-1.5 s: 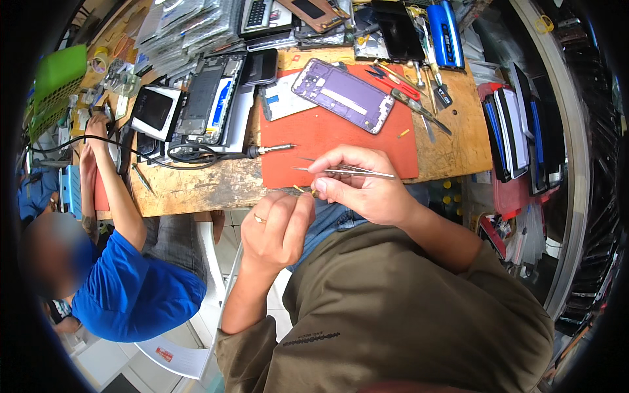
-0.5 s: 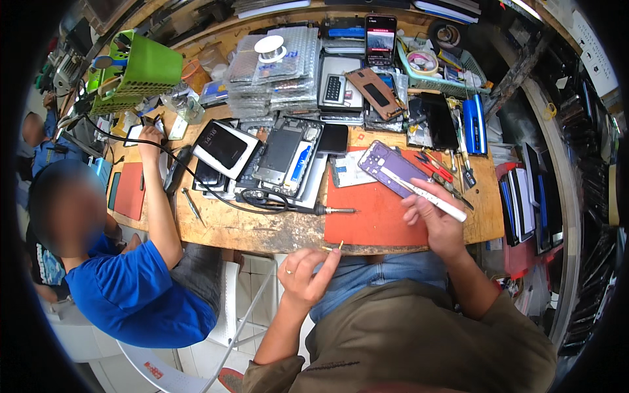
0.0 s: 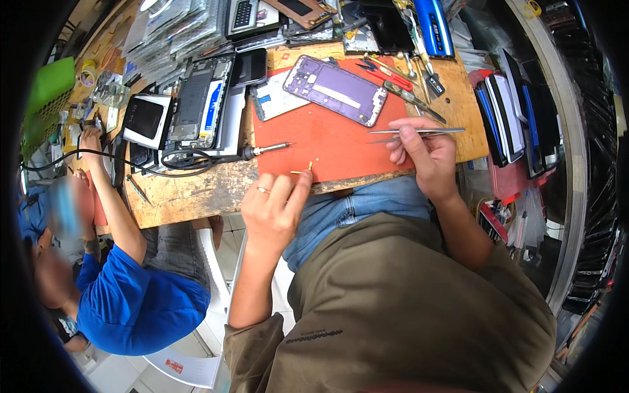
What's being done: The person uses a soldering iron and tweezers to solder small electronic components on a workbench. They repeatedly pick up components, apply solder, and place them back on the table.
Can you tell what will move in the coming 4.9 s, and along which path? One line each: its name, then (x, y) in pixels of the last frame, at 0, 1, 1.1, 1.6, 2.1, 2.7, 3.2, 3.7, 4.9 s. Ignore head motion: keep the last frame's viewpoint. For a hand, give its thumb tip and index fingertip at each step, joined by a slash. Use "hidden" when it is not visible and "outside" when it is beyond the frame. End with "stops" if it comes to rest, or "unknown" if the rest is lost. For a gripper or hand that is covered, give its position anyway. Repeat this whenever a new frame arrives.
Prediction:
metal tweezers: (417, 133) (359, 172) (357, 171) (476, 117) (428, 147) (424, 142) (424, 128) (404, 233) (377, 230)
small round flux jar: hidden hidden hidden hidden hidden hidden (139, 64) (301, 204) (286, 199)
left hand: (299, 187)/(309, 171) (299, 191)/(302, 174) (297, 193)/(300, 178) (212, 189)/(209, 181) (114, 39)/(117, 41) outside/(109, 2) (153, 71)/(135, 62) (292, 210)/(281, 193) (283, 203)/(267, 184)
right hand: (405, 127)/(390, 124) (344, 178)/(337, 163) (342, 179)/(335, 162) (464, 101)/(462, 85) (420, 139)/(420, 118) (414, 149)/(421, 130) (407, 137)/(413, 121) (368, 222)/(373, 213) (355, 221)/(356, 213)

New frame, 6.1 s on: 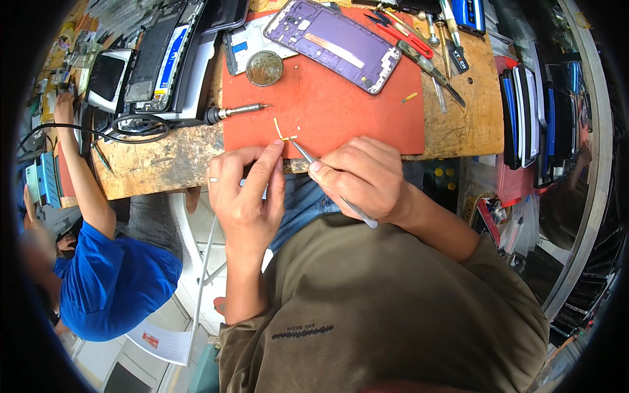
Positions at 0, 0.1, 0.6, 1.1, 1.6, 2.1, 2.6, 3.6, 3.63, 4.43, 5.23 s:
metal tweezers: (334, 185) (335, 185) (333, 184) (361, 175) (459, 77) (452, 61) stops
black-handled soldering iron: (206, 117) (206, 117) (206, 117) (206, 117) (206, 117) (218, 108) (173, 119) (427, 133) (417, 132) (476, 117) (456, 122)
left hand: (275, 164)/(279, 143) (278, 165)/(281, 143) (278, 163)/(281, 141) (282, 162)/(281, 143) (254, 151)/(245, 152) (191, 128)/(177, 116) (153, 162)/(148, 159) (232, 205)/(230, 222) (236, 199)/(233, 217) (232, 211)/(222, 193) (274, 145)/(274, 137)
right hand: (315, 169)/(326, 172) (315, 169)/(328, 173) (317, 172)/(327, 176) (348, 160)/(356, 161) (464, 73)/(453, 45) (466, 102)/(464, 86) (449, 117)/(446, 97) (421, 152)/(427, 119) (411, 154)/(416, 125) (478, 123)/(491, 107) (437, 135)/(468, 123)

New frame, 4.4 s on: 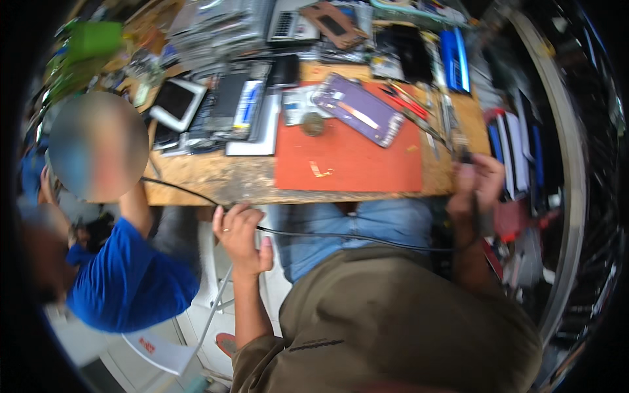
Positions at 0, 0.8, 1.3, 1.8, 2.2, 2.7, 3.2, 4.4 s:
metal tweezers: (444, 120) (444, 120) (444, 120) (444, 120) (444, 120) (444, 120) (476, 131) (367, 191)
small round flux jar: (313, 124) (313, 124) (306, 121) (292, 68) (315, 66) stops
black-handled soldering iron: (466, 162) (445, 165) (453, 161) (479, 165) (473, 144) stops
left hand: (267, 234)/(261, 218) (310, 183)/(311, 177) (307, 134)/(269, 93) (304, 70)/(282, 36) (274, 141)/(271, 133) (277, 192)/(277, 189) (300, 202)/(299, 192) (316, 197)/(316, 187)
right hand: (467, 167)/(478, 153) (432, 177)/(453, 165) (436, 174)/(457, 164) (461, 170)/(482, 166) (464, 161)/(466, 143) (457, 153)/(461, 146) (483, 139)/(488, 134) (352, 188)/(351, 178)

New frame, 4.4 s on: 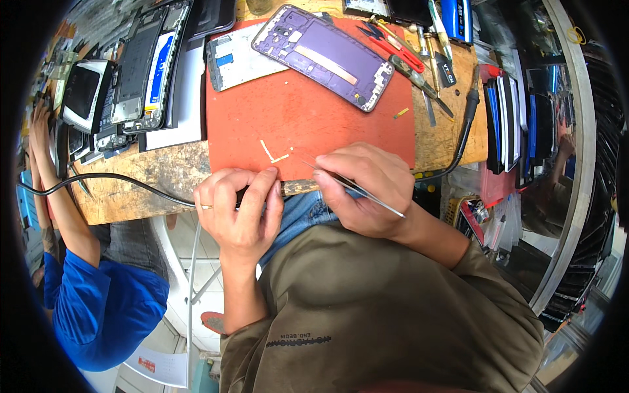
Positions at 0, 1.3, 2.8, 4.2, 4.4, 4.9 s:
metal tweezers: (350, 184) (373, 171) (370, 171) (370, 201) (365, 199) (429, 190)
tiny pale electronic component: (291, 148) (316, 139) stops
left hand: (272, 180)/(270, 169) (290, 167)/(301, 141) (288, 168)/(301, 139) (308, 182)/(314, 166) (317, 185)/(323, 170) (309, 184)/(313, 178)
right hand: (321, 169)/(322, 159) (340, 156)/(344, 147) (338, 158)/(342, 150) (355, 190)/(362, 192) (348, 193)/(353, 185) (388, 183)/(390, 162)

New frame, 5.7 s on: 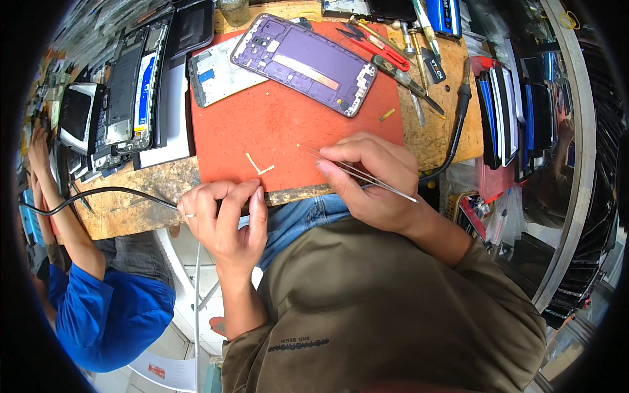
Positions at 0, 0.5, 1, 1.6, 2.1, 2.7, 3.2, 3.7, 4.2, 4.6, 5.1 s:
metal tweezers: (362, 174) (376, 190) (382, 167) (363, 170) (350, 165) (336, 151) (336, 156) (335, 160) (335, 159) (334, 159) (303, 133)
tiny pale electronic component: (298, 144) (298, 144) (298, 144) (298, 144) (278, 165) (271, 169) stops
left hand: (258, 190)/(254, 184) (278, 200)/(272, 193) (198, 222)/(199, 228) (218, 206)/(217, 215) (250, 197)/(245, 190) (261, 195)/(262, 181) (261, 195)/(264, 180) (260, 200)/(262, 180) (255, 193)/(263, 182) (255, 191)/(265, 179) (253, 194)/(263, 176)
right hand: (322, 162)/(327, 153) (322, 190)/(324, 175) (338, 163)/(341, 149) (321, 160)/(327, 150) (308, 174)/(309, 164) (295, 170)/(293, 162) (293, 178)/(293, 166) (294, 181)/(293, 169) (294, 180)/(292, 168) (294, 181)/(293, 168) (299, 153)/(328, 144)

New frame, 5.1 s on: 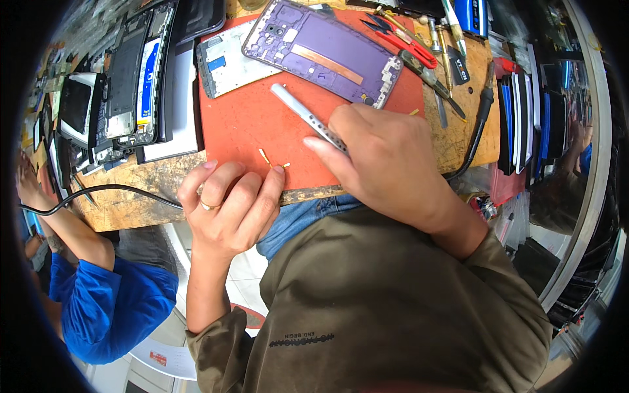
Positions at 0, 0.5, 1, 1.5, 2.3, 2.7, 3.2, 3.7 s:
black-handled soldering iron: (486, 100) (484, 101) (482, 115) (369, 175) (363, 202) (356, 203) stops
left hand: (265, 188)/(276, 171) (260, 184)/(272, 166) (265, 187)/(272, 165) (284, 201)/(273, 164) (284, 200)/(272, 165) (282, 199)/(271, 168) (277, 200)/(267, 165) (276, 197)/(267, 165)
right hand: (315, 148)/(347, 141) (481, 140)/(473, 116) (473, 173)/(489, 131) (383, 192)/(382, 171) (369, 214)/(364, 207) (361, 216)/(357, 212) stops

